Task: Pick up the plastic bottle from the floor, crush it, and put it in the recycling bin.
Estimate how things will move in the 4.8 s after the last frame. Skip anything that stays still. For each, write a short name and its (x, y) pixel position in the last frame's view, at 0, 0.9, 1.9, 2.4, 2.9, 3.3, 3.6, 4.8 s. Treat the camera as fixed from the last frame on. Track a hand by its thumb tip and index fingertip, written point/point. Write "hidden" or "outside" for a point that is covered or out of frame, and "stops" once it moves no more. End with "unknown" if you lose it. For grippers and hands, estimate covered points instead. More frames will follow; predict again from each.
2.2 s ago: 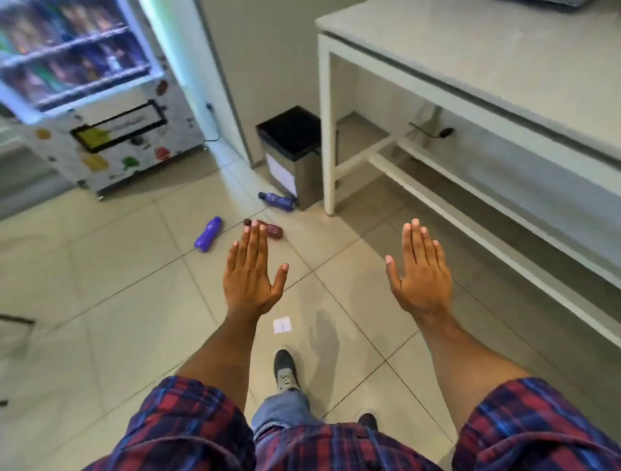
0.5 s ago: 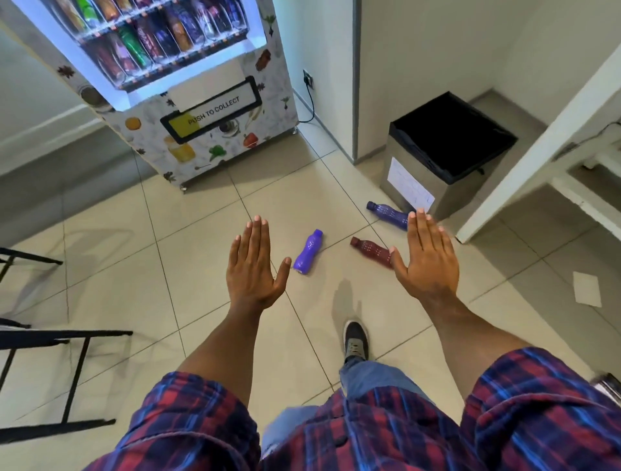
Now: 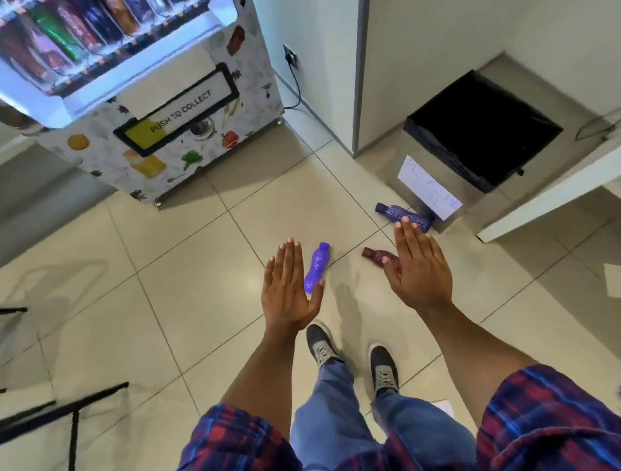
bright violet plastic bottle: (316, 268) (316, 268) (331, 248) (391, 180) (504, 94) (468, 130) (460, 149) (459, 170)
left hand: (319, 280)/(295, 246) (312, 258)/(303, 243) (326, 264)/(320, 255) (364, 201)/(367, 183) (471, 121)/(471, 99) (463, 145)/(461, 134) (457, 165)/(453, 159) (429, 114)/(427, 118)
right hand: (389, 259)/(403, 225) (332, 243)/(339, 231) (338, 236)/(351, 233) (418, 165)/(418, 175) (540, 77)/(542, 86) (475, 132)/(483, 130) (460, 155)/(467, 150) (460, 104)/(459, 107)

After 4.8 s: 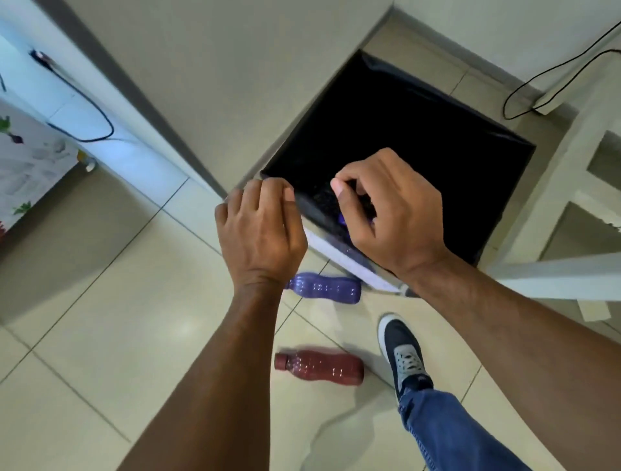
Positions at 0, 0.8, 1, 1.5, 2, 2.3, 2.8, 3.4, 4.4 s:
maroon plastic bottle: (320, 366) (320, 366) (318, 364) (313, 363) (283, 354) (254, 359) (338, 207) (414, 166) (365, 188)
left hand: (283, 192)/(283, 195) (285, 374)/(283, 362) (284, 386)/(283, 361) (282, 381)/(269, 350) (272, 363)/(255, 355) (258, 372)/(217, 347) (377, 289)/(300, 125) (398, 187)/(404, 121) (357, 207)/(352, 190)
right hand: (347, 172)/(348, 174) (313, 359)/(313, 330) (316, 383)/(316, 345) (310, 386)/(317, 358) (266, 392)/(285, 359) (260, 401)/(254, 364) (469, 108)/(437, 101) (465, 119)/(473, 111) (366, 186)/(371, 182)

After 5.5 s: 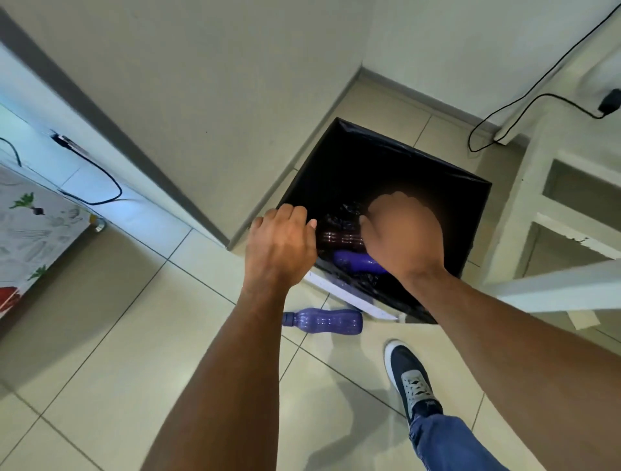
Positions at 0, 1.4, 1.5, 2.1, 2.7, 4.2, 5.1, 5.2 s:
dark blue plastic bottle: (323, 320) (322, 321) (319, 332) (280, 373) (250, 347) (345, 245) (383, 262) (383, 262)
left hand: (309, 224)/(300, 227) (303, 370)/(293, 357) (302, 377)/(291, 365) (291, 393)/(270, 383) (245, 407)/(225, 356) (332, 255)/(334, 245) (357, 227)/(342, 203) (365, 232)/(345, 201)
right hand: (364, 219)/(372, 212) (325, 343)/(326, 313) (324, 347)/(327, 322) (277, 396)/(285, 365) (243, 336)/(267, 304) (345, 245)/(354, 245) (405, 216)/(410, 195) (417, 216)/(422, 193)

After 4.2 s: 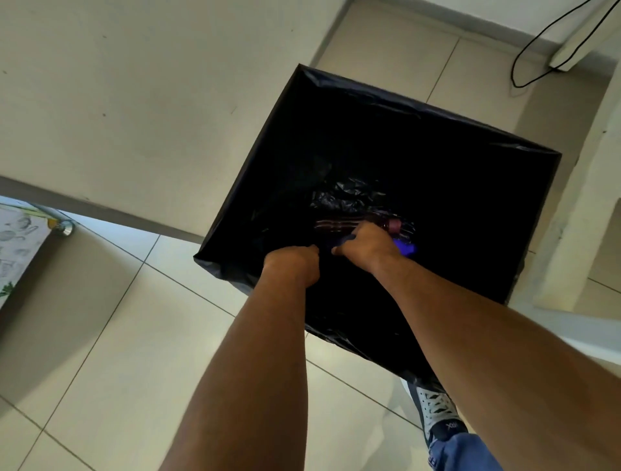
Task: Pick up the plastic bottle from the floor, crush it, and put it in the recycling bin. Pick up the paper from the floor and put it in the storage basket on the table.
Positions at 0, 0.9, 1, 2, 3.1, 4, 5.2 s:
dark blue plastic bottle: (332, 249) (367, 319) (367, 319) hidden hidden hidden hidden
left hand: (312, 268)/(317, 250) (317, 268)/(295, 220) (317, 300)/(286, 233) unknown
right hand: (331, 251)/(345, 248) (402, 239)/(413, 194) (420, 257)/(432, 201) unknown

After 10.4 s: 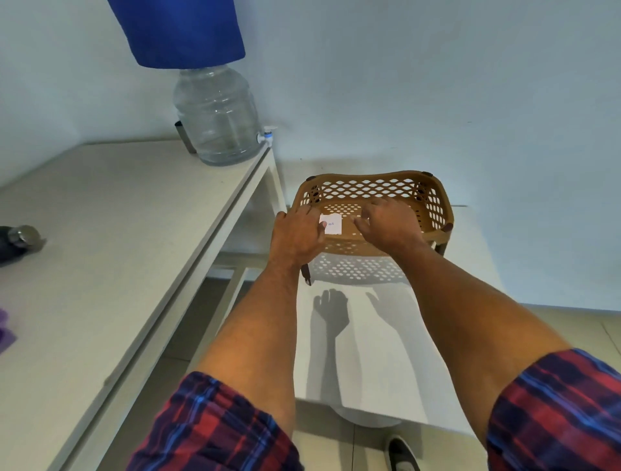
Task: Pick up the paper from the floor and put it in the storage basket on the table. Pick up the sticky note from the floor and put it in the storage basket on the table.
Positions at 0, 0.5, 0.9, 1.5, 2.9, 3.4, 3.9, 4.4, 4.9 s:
left hand: (324, 223)/(316, 219) (328, 310)/(310, 267) outside/(304, 433) outside outside outside outside outside outside
right hand: (355, 218)/(369, 219) (387, 301)/(404, 263) outside/(501, 425) outside outside outside outside outside outside

